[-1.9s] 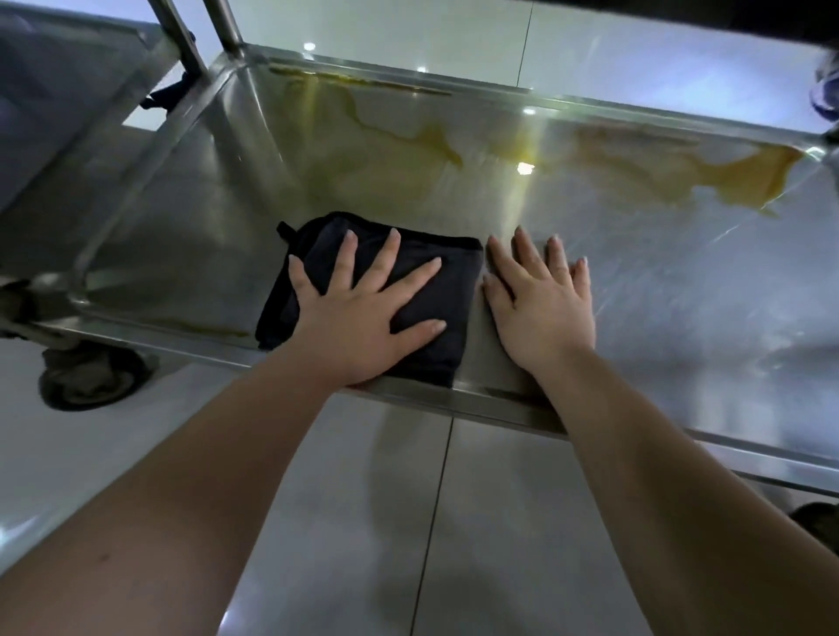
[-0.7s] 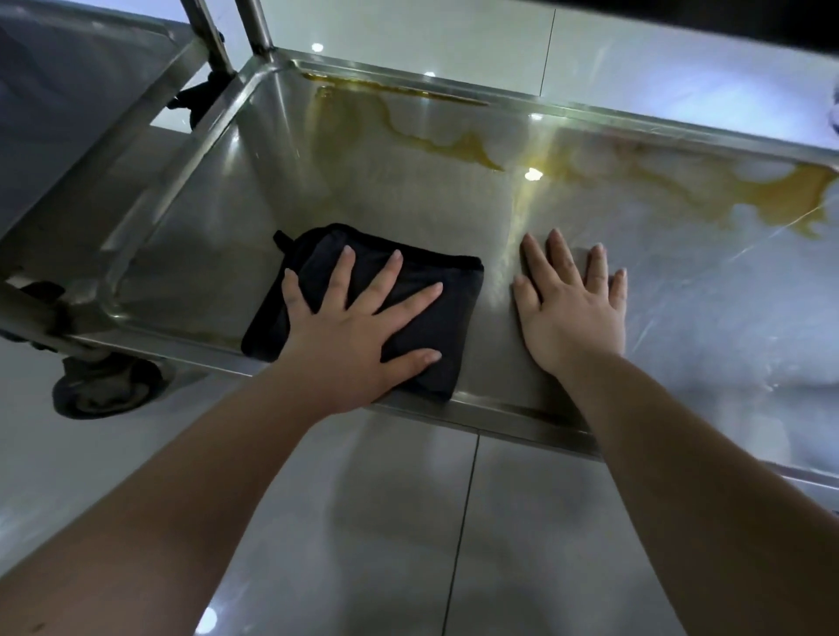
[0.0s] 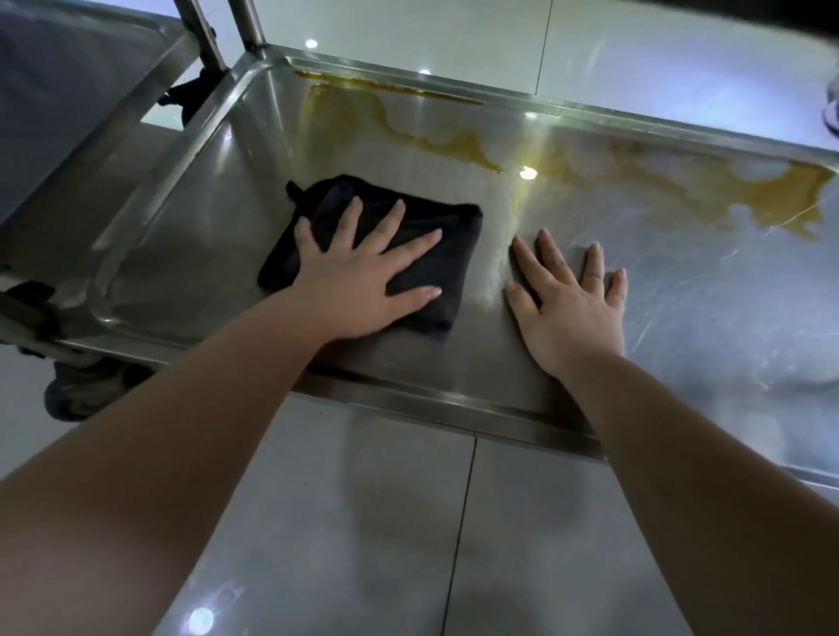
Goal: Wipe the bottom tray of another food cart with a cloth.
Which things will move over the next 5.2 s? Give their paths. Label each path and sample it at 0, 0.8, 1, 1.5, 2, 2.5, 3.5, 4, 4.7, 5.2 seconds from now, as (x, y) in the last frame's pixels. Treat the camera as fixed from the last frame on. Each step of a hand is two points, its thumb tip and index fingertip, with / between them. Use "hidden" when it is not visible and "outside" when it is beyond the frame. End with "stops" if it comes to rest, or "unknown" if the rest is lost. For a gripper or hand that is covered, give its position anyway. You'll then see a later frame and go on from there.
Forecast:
dark folded cloth: (375, 254) (241, 293) (201, 300) (288, 175) (186, 289) (205, 262) (177, 293) (194, 299) (250, 308) (337, 322)
left hand: (439, 286)/(436, 227) (305, 331)/(308, 258) (270, 339)/(270, 263) (348, 201)/(343, 152) (247, 327)/(253, 252) (275, 287)/(277, 223) (248, 324)/(242, 254) (270, 329)/(262, 260) (327, 339)/(316, 267) (422, 354)/(406, 278)
right hand: (511, 279)/(519, 234) (386, 263)/(396, 222) (371, 276)/(388, 227) (370, 276)/(387, 224) (325, 316)/(325, 257) (334, 306)/(357, 238) (335, 304)/(357, 241) (389, 346)/(401, 279) (387, 345)/(402, 279) (645, 404)/(638, 334)

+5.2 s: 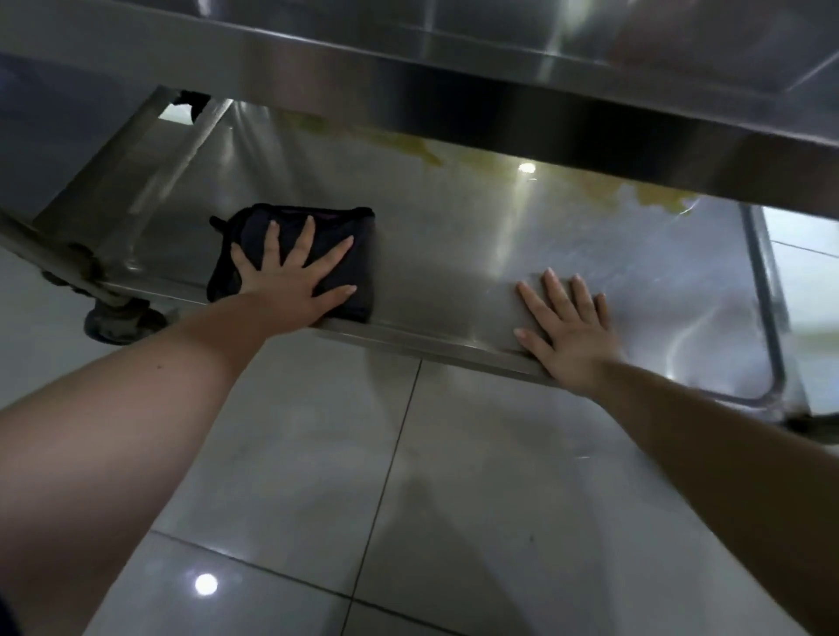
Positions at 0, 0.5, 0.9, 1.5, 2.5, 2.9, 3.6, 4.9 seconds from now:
dark folded cloth: (295, 262) (499, 285) (393, 256) (569, 303) (577, 300) (620, 283) (579, 320) (572, 243)
left hand: (355, 287)/(348, 235) (559, 317)/(548, 265) (445, 284)/(432, 239) (628, 342)/(620, 293) (562, 352)/(560, 302) (583, 250)/(584, 238) (499, 248)/(503, 217) (485, 255)/(474, 210)
right hand: (518, 326)/(524, 280) (594, 321)/(603, 279) (631, 322)/(645, 283) (657, 325)/(658, 291) (646, 323)/(636, 301) (669, 279)/(690, 254) (532, 301)/(544, 258) (523, 227)/(541, 195)

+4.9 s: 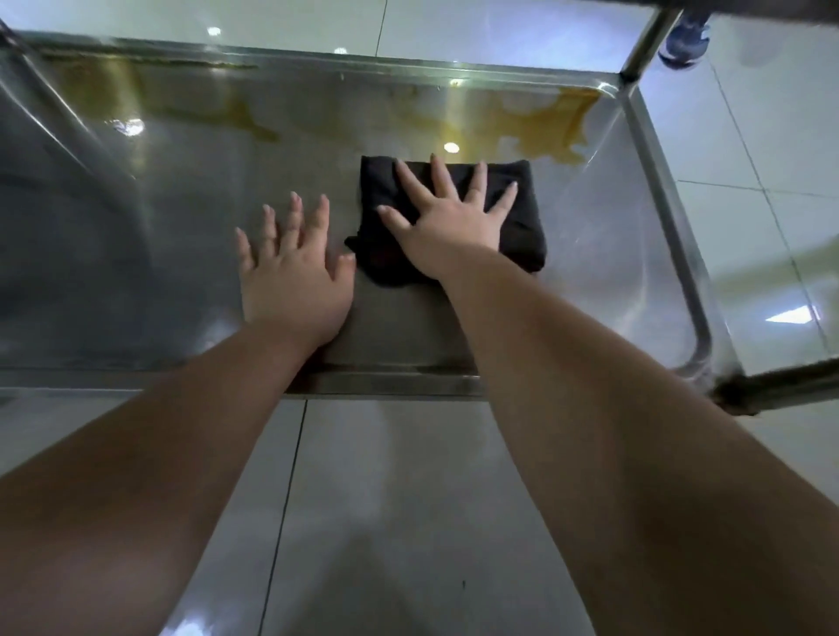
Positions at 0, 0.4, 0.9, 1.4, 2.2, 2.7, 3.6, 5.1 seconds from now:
dark folded cloth: (450, 218) (618, 230) (537, 217) (451, 316) (445, 326) (329, 201) (373, 247) (91, 332)
left hand: (340, 250)/(316, 194) (343, 253)/(318, 202) (337, 254)/(300, 203) (331, 256)/(314, 203) (176, 252)/(178, 202) (170, 249)/(171, 199) (168, 252)/(165, 200) (179, 334)/(157, 256)
right hand: (382, 207)/(402, 163) (553, 204)/(582, 173) (474, 201)/(494, 161) (372, 308)/(392, 247) (375, 304)/(407, 251) (257, 191)/(285, 149) (302, 233)/(334, 188) (265, 264)/(282, 216)

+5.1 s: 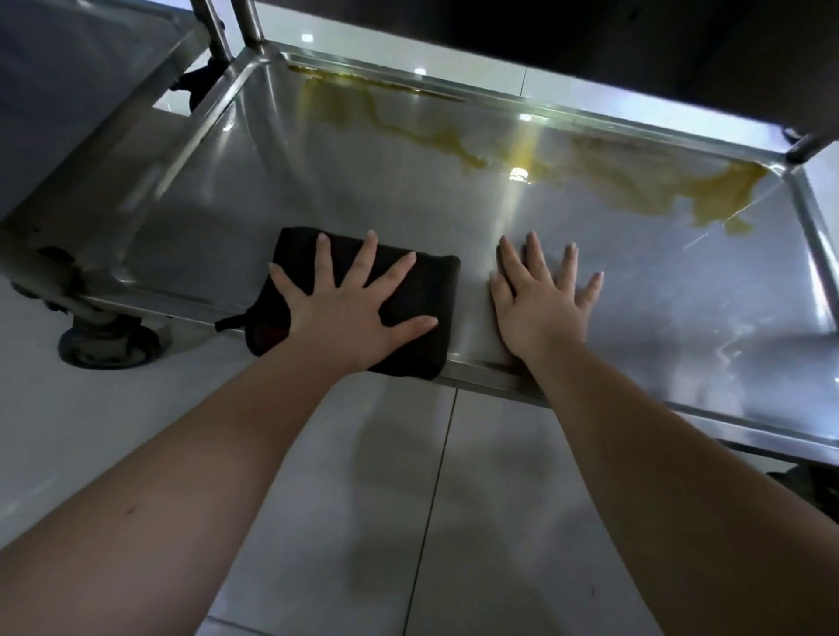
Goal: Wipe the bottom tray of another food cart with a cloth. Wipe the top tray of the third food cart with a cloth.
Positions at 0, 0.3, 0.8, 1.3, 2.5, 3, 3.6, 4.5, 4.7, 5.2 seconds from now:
dark folded cloth: (358, 303) (391, 249) (361, 188) (422, 205) (476, 303) (530, 308) (777, 386) hidden hidden hidden
left hand: (435, 318)/(411, 249) (459, 260)/(440, 203) (428, 194)/(407, 149) (484, 216)/(467, 171) (476, 289)/(472, 250) (495, 297)/(523, 228) (719, 383)/(703, 347) unknown
right hand: (495, 271)/(507, 233) (494, 276)/(507, 237) (487, 280)/(502, 240) (471, 288)/(482, 244) (513, 272)/(521, 247) (562, 277)/(554, 260) outside/(831, 362) unknown

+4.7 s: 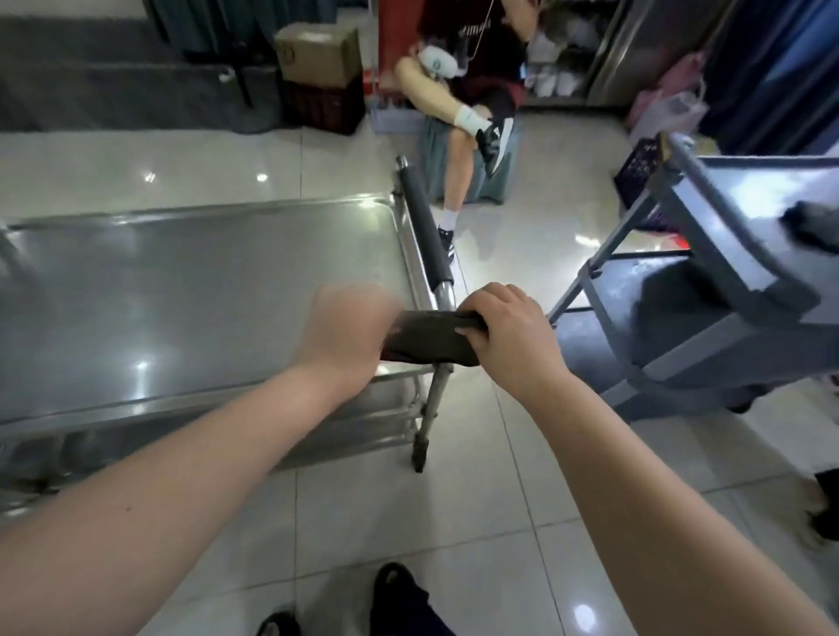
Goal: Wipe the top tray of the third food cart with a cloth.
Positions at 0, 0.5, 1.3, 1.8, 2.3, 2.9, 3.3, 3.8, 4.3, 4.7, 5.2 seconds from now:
dark folded cloth: (427, 337) (514, 177) (653, 121) (562, 77) (468, 23) outside outside (53, 57) (155, 113) (197, 171) (214, 298)
left hand: (386, 321)/(391, 321) (482, 133)/(491, 126) (619, 96)/(633, 93) (537, 55)/(540, 58) (440, 15)/(448, 12) outside outside (70, 70)/(47, 63) (185, 112)/(174, 118) (225, 169)/(216, 174) (227, 297)/(229, 307)
right hand: (468, 327)/(462, 314) (561, 158)/(560, 147) (686, 105)/(684, 100) (582, 63)/(579, 57) (489, 8)/(483, 3) outside outside (47, 48)/(35, 39) (127, 113)/(130, 114) (170, 173)/(173, 175) (188, 306)/(190, 312)

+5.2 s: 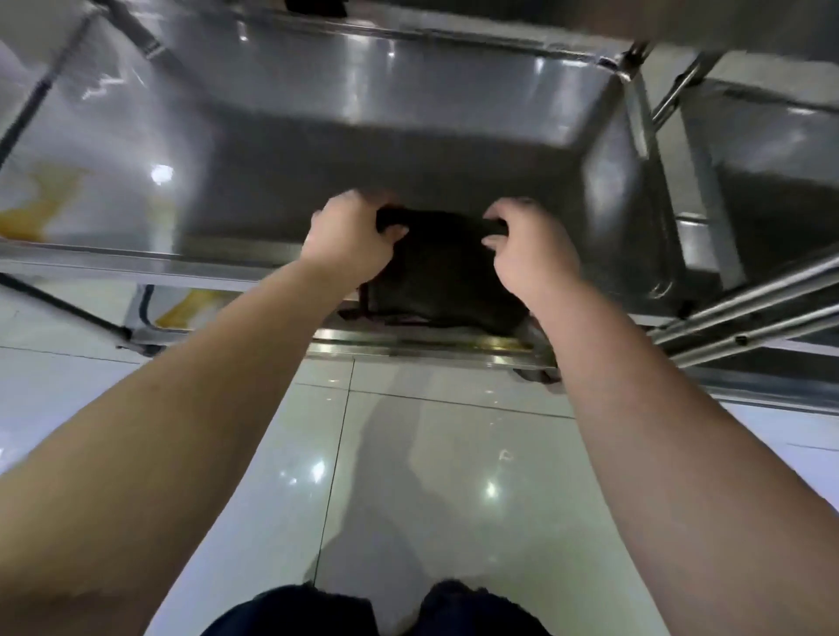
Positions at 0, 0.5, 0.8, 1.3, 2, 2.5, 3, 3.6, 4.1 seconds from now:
dark folded cloth: (440, 266) (442, 281) (465, 217) (483, 259) (521, 205) (596, 255) (615, 263) (555, 247) (577, 239)
left hand: (400, 222)/(397, 202) (369, 171)/(374, 143) (372, 176)/(378, 138) stops
right hand: (491, 237)/(484, 220) (390, 275)/(398, 229) (418, 203)/(429, 164) (445, 252)/(445, 209) (479, 193)/(489, 157) (551, 243)/(568, 206) (571, 246)/(592, 213) (517, 235)/(533, 197) (540, 231)/(548, 192)

